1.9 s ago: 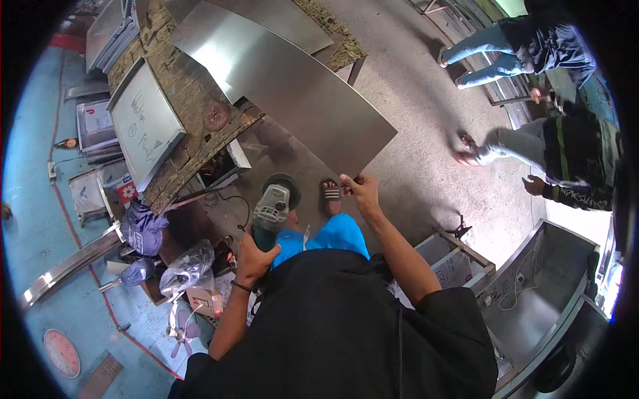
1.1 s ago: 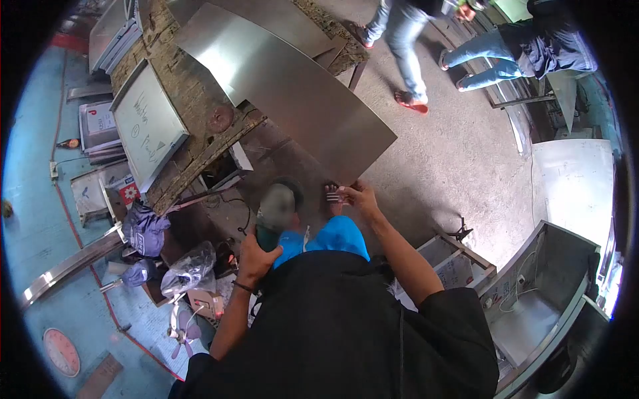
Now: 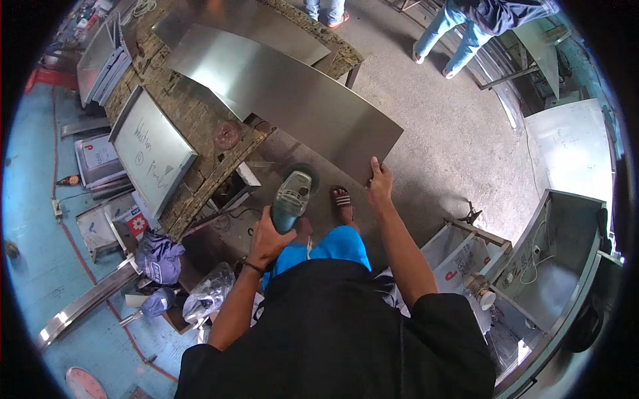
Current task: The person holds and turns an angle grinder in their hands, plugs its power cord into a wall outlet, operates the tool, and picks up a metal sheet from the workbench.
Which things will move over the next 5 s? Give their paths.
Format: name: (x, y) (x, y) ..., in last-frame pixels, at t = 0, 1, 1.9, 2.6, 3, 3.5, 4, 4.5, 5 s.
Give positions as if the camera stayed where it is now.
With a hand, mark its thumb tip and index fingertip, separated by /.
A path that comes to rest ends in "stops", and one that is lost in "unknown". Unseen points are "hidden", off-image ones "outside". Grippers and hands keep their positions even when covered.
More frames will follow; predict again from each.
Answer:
green and silver angle grinder: (293, 198) (311, 180) (304, 165) (342, 185) (323, 172) (337, 179) (349, 184) (359, 194) (289, 153)
long stainless steel sheet: (290, 96) (310, 99) stops
left hand: (294, 230)/(276, 211) (318, 210)/(298, 195) (311, 198)/(289, 183) (339, 217)/(320, 196) (328, 206)/(306, 188) (339, 215)/(317, 194) (351, 219)/(330, 198) (352, 228)/(334, 202) (299, 186)/(278, 173)
right hand: (375, 158)/(367, 163) (400, 160)/(391, 169) (405, 156)/(397, 165) (408, 155)/(399, 165) (407, 156)/(397, 165) (406, 157)/(398, 165) (407, 156)/(397, 165) (409, 154)/(400, 159) (413, 150)/(405, 160)

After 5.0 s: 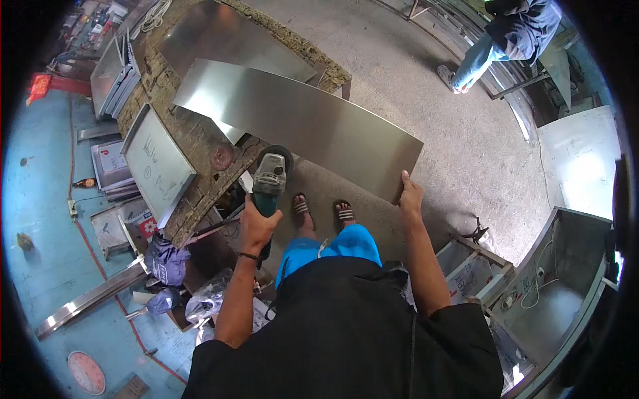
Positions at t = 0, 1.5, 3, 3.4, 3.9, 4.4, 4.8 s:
green and silver angle grinder: (270, 179) (288, 179) (282, 182) (253, 186) (242, 185) (229, 185) (228, 178)
long stainless steel sheet: (302, 120) (300, 117) (306, 117) (302, 116) (297, 114) (295, 114) (315, 125)
left hand: (278, 210)/(260, 197) (290, 210)/(272, 193) (286, 215)/(270, 198) (260, 219)/(244, 200) (247, 218)/(233, 198) (231, 217)/(220, 199) (230, 213)/(220, 193)
right hand: (402, 171)/(395, 182) (411, 173)/(404, 180) (417, 166)/(412, 173) (420, 177)/(412, 175) (414, 192)/(402, 183) (405, 182)/(399, 172) (433, 211)/(426, 200)

